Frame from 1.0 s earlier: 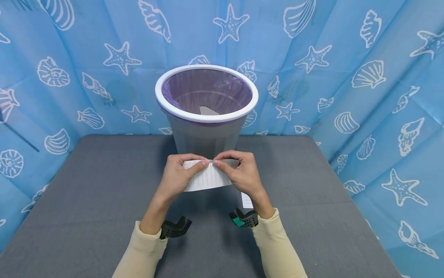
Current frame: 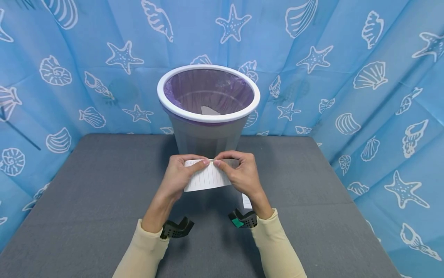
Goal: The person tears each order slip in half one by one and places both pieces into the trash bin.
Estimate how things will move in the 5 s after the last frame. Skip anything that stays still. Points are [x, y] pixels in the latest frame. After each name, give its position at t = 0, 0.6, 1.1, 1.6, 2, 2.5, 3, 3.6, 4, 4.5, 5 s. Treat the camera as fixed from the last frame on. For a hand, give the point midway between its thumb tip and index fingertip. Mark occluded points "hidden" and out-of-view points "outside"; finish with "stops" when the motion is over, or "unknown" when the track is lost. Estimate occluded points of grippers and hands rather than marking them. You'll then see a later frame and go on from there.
white lined order slip: [207, 176] [196, 168] [191, 172] [187, 172] [186, 170] [175, 156] [160, 114] [177, 61] [194, 52] [202, 99] hidden
torn half of white order slip: hidden [225, 173] [229, 169] [237, 164] [237, 163] [252, 148] [274, 109] [259, 69] [239, 59] hidden hidden
left hand: [213, 161] [202, 156] [197, 155] [195, 154] [193, 153] [183, 138] [169, 91] [188, 40] [202, 34] [205, 49] [199, 63]
right hand: [219, 162] [226, 155] [232, 153] [239, 150] [240, 150] [253, 133] [275, 90] [255, 50] [235, 42] [227, 51] [238, 63]

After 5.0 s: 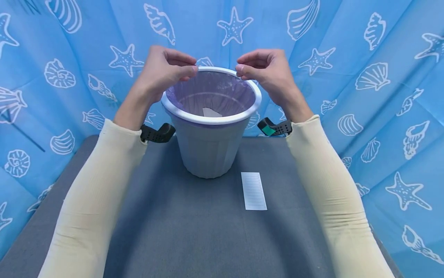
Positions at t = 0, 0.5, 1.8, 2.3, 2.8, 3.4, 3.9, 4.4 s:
white lined order slip: [254, 191] [254, 191] [254, 191] [254, 191] [252, 190] [246, 195] [239, 198] [226, 189]
left hand: [201, 67] [195, 92] [193, 157] [208, 165] [229, 183] [228, 187] [226, 189] [226, 183]
right hand: [241, 66] [257, 97] [249, 158] [249, 163] [247, 177] [246, 181] [242, 186] [233, 177]

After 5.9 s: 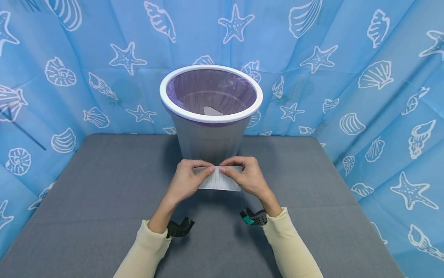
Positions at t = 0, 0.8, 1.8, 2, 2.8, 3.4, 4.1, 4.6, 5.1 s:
white lined order slip: [219, 179] [217, 179] [214, 179] [214, 179] [198, 173] [199, 175] [195, 171] [162, 139] [155, 80]
torn half of white order slip: hidden hidden hidden hidden [232, 172] [234, 172] [234, 171] [268, 136] [277, 83]
left hand: [219, 169] [219, 168] [215, 165] [215, 164] [208, 159] [210, 161] [204, 157] [171, 122] [168, 60]
right hand: [224, 169] [223, 169] [222, 168] [223, 167] [234, 159] [236, 159] [237, 158] [273, 119] [279, 63]

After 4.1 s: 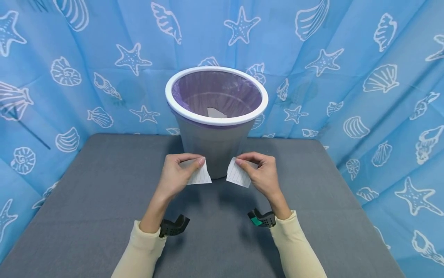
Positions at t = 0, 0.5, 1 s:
white lined order slip: [200, 173] [167, 140] [163, 82]
torn half of white order slip: [239, 173] [273, 139] [283, 86]
left hand: [208, 159] [176, 123] [175, 62]
right hand: [241, 160] [278, 122] [286, 66]

